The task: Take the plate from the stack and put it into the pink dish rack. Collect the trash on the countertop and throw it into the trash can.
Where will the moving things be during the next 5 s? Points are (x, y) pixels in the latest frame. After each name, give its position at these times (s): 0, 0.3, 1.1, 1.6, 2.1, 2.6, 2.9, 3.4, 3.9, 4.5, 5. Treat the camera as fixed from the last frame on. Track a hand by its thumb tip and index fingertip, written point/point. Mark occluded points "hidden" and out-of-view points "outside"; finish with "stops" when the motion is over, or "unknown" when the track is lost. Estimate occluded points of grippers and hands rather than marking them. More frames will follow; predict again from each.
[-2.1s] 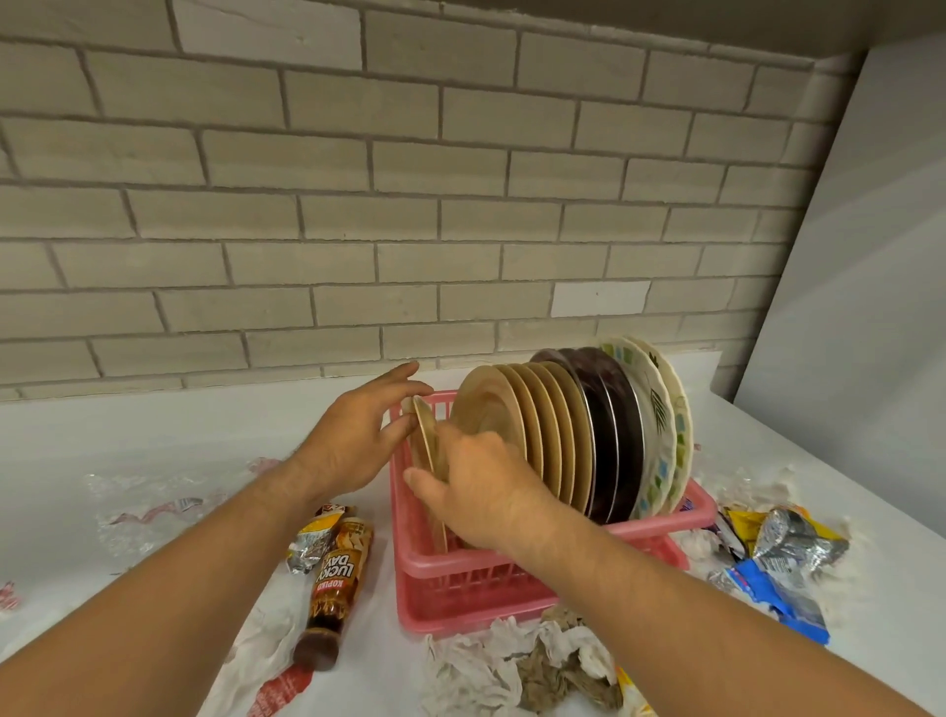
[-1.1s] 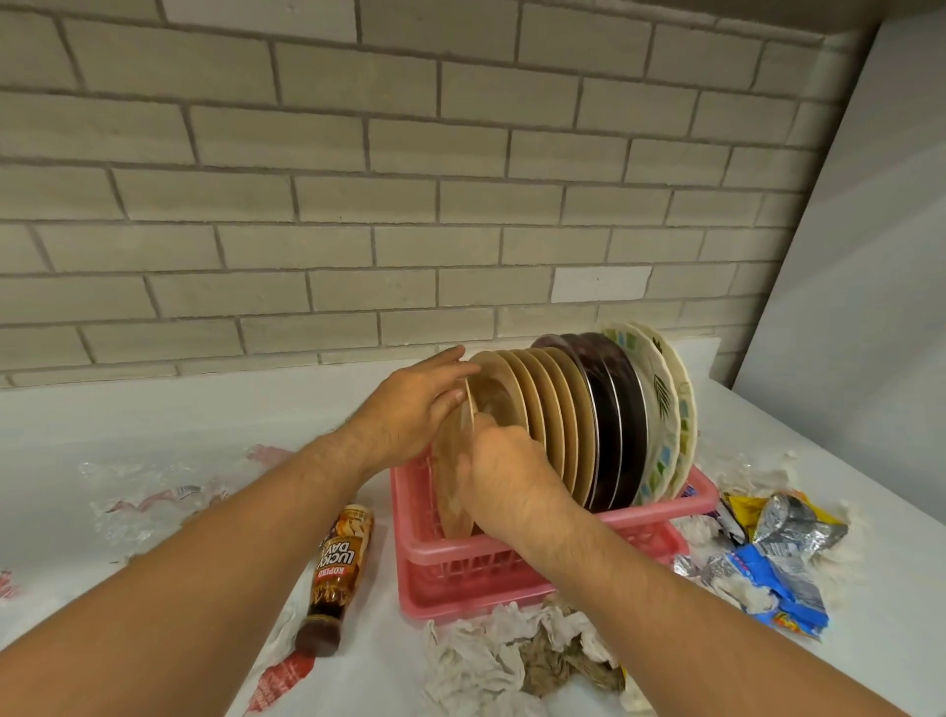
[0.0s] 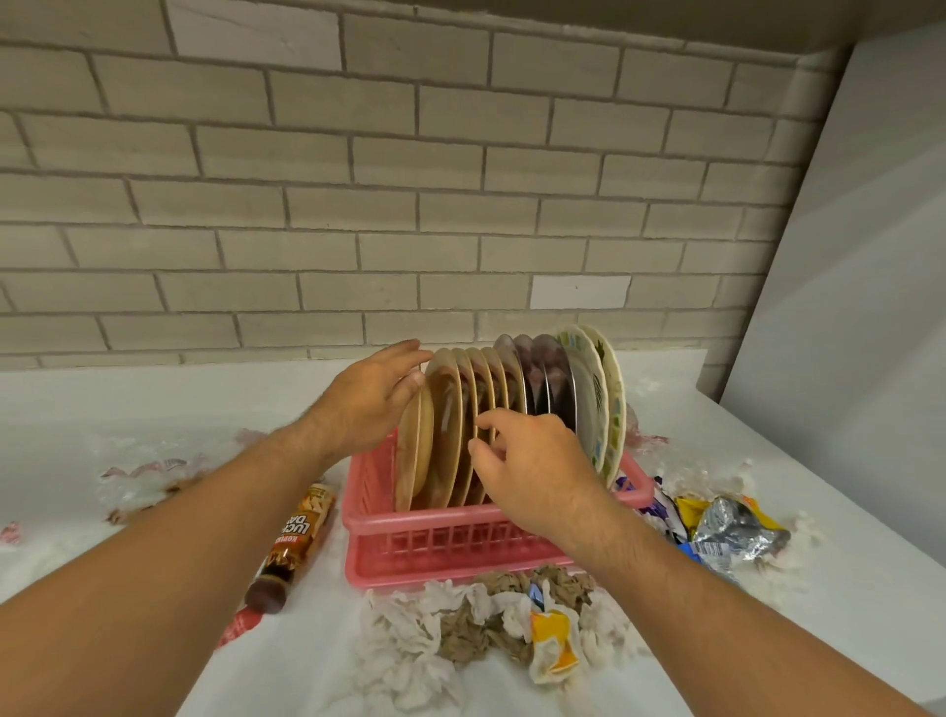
clear plastic wrapper with red print: (645, 441) (645, 441) (645, 441) (645, 441) (660, 448) (680, 392) (707, 382) (708, 395) (724, 385) (765, 418) (736, 415)
crumpled white tissue wad: hidden hidden hidden hidden (754, 480) (754, 480) (754, 480) (753, 481) (835, 463) (824, 527) (838, 488)
small white tissue scrap: (803, 529) (803, 529) (803, 529) (803, 529) (803, 529) (803, 529) (803, 529) (803, 529) (803, 529) (808, 531) (834, 491)
left hand: (420, 372)/(432, 347) (462, 411)/(463, 408) (647, 508)/(644, 510) (741, 438)/(730, 432) (650, 429)/(610, 411) (648, 346)/(650, 345) (717, 380)/(673, 354) (673, 364)/(690, 347) (700, 397)/(703, 402) (754, 402)/(729, 419) (719, 418)/(732, 411)
right hand: (469, 431)/(468, 410) (497, 463)/(490, 443) (664, 529)/(653, 526) (764, 463)/(750, 462) (777, 442)/(762, 438) (757, 416)/(744, 412) (752, 442)/(737, 430) (760, 475)/(739, 472) (814, 457)/(832, 479) (815, 527)/(814, 527) (840, 487)/(836, 487)

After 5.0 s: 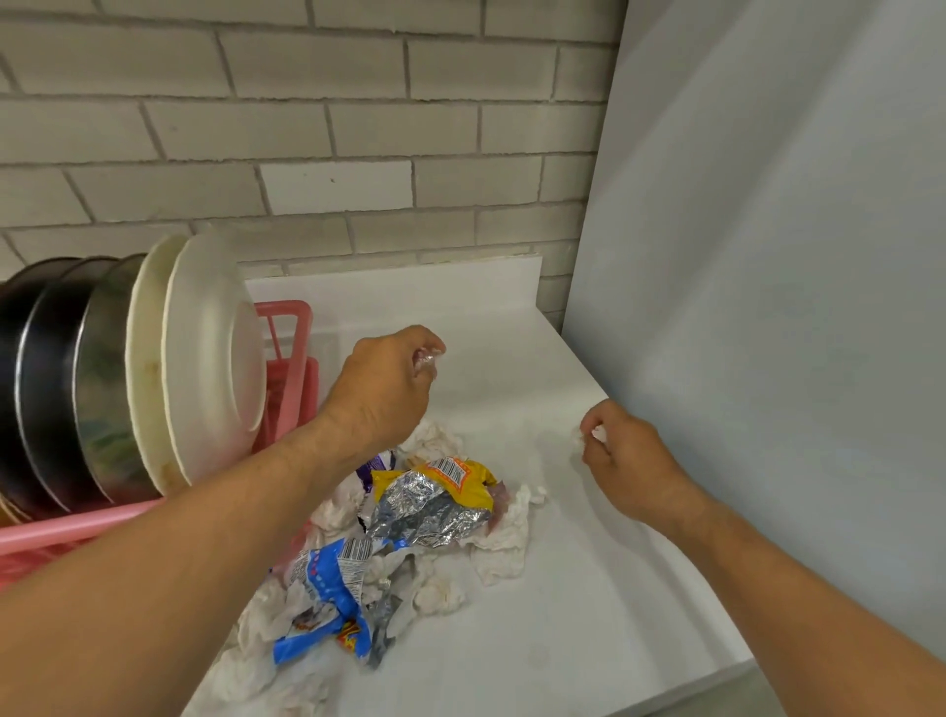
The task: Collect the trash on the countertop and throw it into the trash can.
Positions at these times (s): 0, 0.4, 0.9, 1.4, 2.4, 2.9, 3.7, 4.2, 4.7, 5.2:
clear plastic wrapper with red print: (426, 358) (373, 443) hidden hidden outside outside outside hidden hidden hidden
crumpled white tissue wad: (597, 435) (528, 476) outside outside outside outside hidden hidden hidden hidden
left hand: (423, 361)/(444, 350) (424, 413)/(374, 466) outside outside outside outside outside outside (277, 560)/(291, 546) (419, 408)/(423, 392)
right hand: (591, 435)/(584, 437) (474, 475)/(506, 490) outside outside outside outside outside outside (447, 544)/(444, 531) (509, 428)/(498, 421)

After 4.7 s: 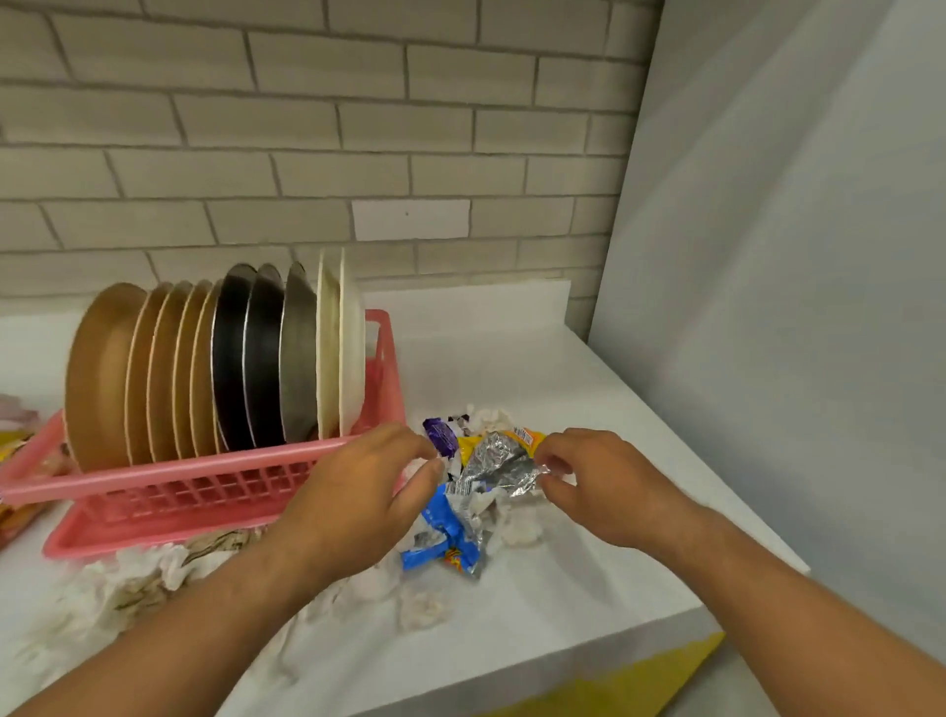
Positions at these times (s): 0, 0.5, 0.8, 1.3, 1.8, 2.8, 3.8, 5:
crumpled stained white tissue: (488, 420) (488, 420) (502, 423) (492, 351) (458, 361) (513, 411) hidden outside
yellow and silver foil snack bag: (498, 460) (498, 460) (498, 460) (498, 460) (500, 440) (650, 461) (648, 467) hidden
left hand: (439, 462)/(439, 461) (496, 387)/(496, 378) (497, 427)/(504, 406) (502, 345)/(486, 363) (486, 350)/(473, 366) (523, 403)/(493, 383) (543, 393)/(522, 382) outside
right hand: (541, 472)/(535, 467) (569, 403)/(558, 400) (584, 419)/(573, 416) (553, 432)/(543, 414) (498, 432)/(494, 430) (628, 479)/(631, 443) (617, 469)/(662, 485) outside

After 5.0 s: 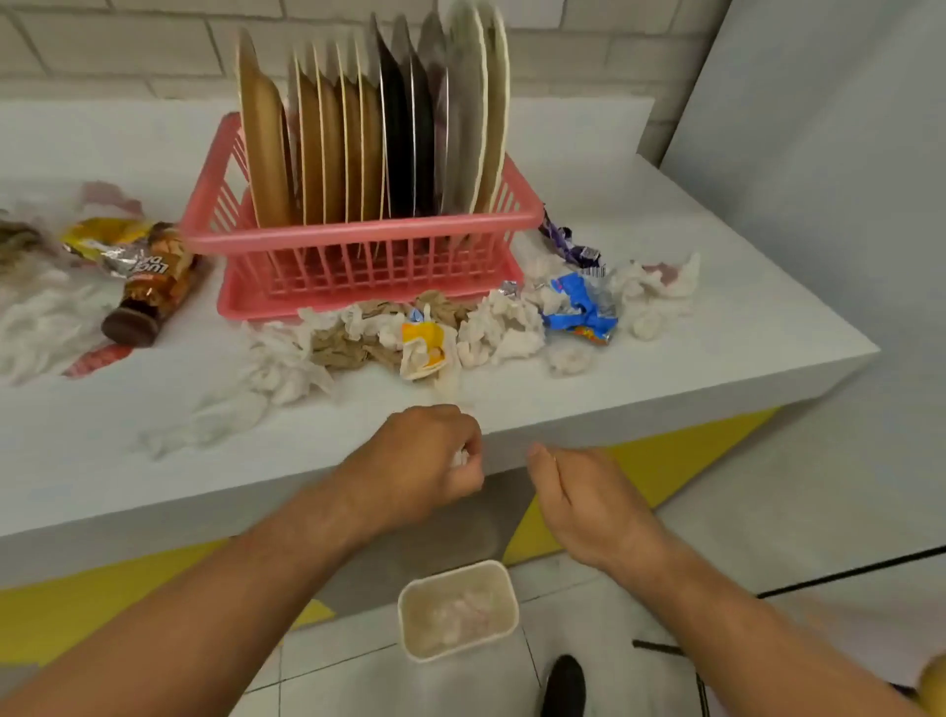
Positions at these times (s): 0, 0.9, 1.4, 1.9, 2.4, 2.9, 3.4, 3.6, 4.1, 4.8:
crumpled stained white tissue: (461, 458) (413, 671) (420, 632) hidden hidden hidden hidden hidden hidden hidden
large white paper napkin: (661, 281) (661, 281) (661, 281) (661, 281) (661, 281) (661, 281) (661, 281) (661, 281) (661, 281) (677, 259)
left hand: (480, 457)/(477, 454) (425, 671)/(423, 665) (435, 637)/(431, 634) (475, 625)/(468, 609) (527, 596)/(515, 573) (713, 496)/(661, 443) (653, 319)/(627, 295) (652, 286)/(633, 266) (669, 223)/(651, 214) (660, 219)/(651, 212)
right hand: (534, 448)/(555, 504) (461, 613)/(471, 617) (439, 617)/(450, 596) (492, 609)/(479, 607) (546, 587)/(541, 559) (765, 473)/(751, 431) (723, 351)/(710, 321) (724, 316)/(715, 293) (680, 280)/(697, 247) (711, 254)/(682, 217)

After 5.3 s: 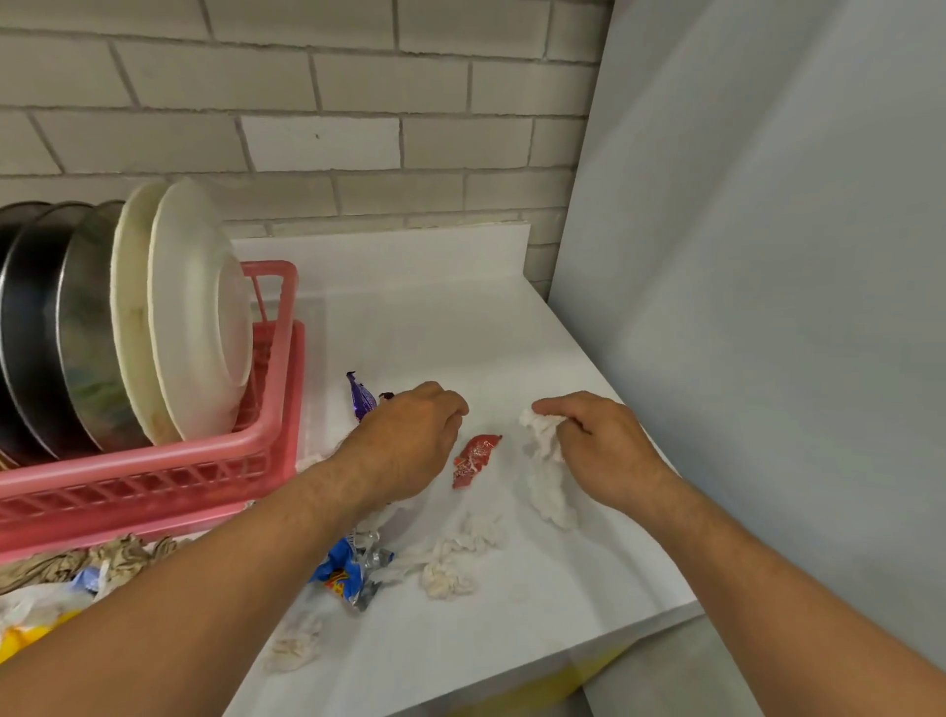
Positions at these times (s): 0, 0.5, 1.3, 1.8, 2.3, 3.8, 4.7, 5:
large white paper napkin: (547, 461) (574, 473) (546, 464) (564, 452) (548, 437) outside outside outside
small red wrapper scrap: (475, 458) (475, 458) (497, 449) hidden hidden hidden hidden hidden
purple candy wrapper: (364, 398) (364, 398) (364, 398) (364, 398) (379, 411) outside outside outside
left hand: (455, 412)/(465, 408) (475, 429)/(482, 412) (479, 455)/(489, 442) (459, 409)/(447, 415) (347, 396)/(360, 380) outside outside outside
right hand: (572, 419)/(532, 406) (545, 442)/(560, 438) (541, 476)/(537, 454) (561, 450)/(567, 453) (518, 420)/(532, 452) outside outside outside

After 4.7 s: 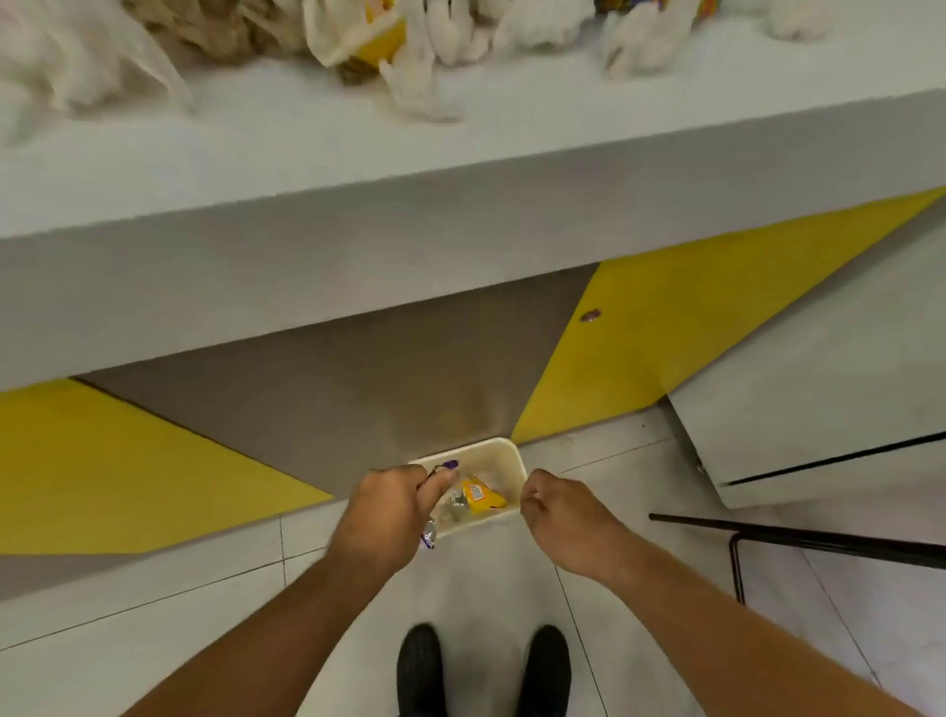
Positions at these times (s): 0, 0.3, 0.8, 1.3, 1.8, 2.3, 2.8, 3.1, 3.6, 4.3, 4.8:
large white paper napkin: (478, 446) (462, 481) hidden hidden hidden hidden hidden hidden hidden hidden hidden
purple candy wrapper: (438, 500) (400, 504) (454, 484) (464, 492) (481, 506) (481, 506) hidden hidden hidden hidden hidden
twisted white tissue: (798, 15) (798, 15) (798, 15) (798, 15) (798, 15) (798, 15) (798, 15) (798, 15) outside outside outside
left hand: (452, 464)/(419, 507) (402, 507)/(392, 538) (445, 485)/(447, 489) (465, 503)/(465, 483) (515, 451)/(499, 451) unknown
right hand: (529, 493)/(530, 508) (456, 487)/(459, 480) (489, 479)/(480, 468) (512, 486)/(506, 465) (561, 438)/(550, 422) outside outside outside outside outside outside

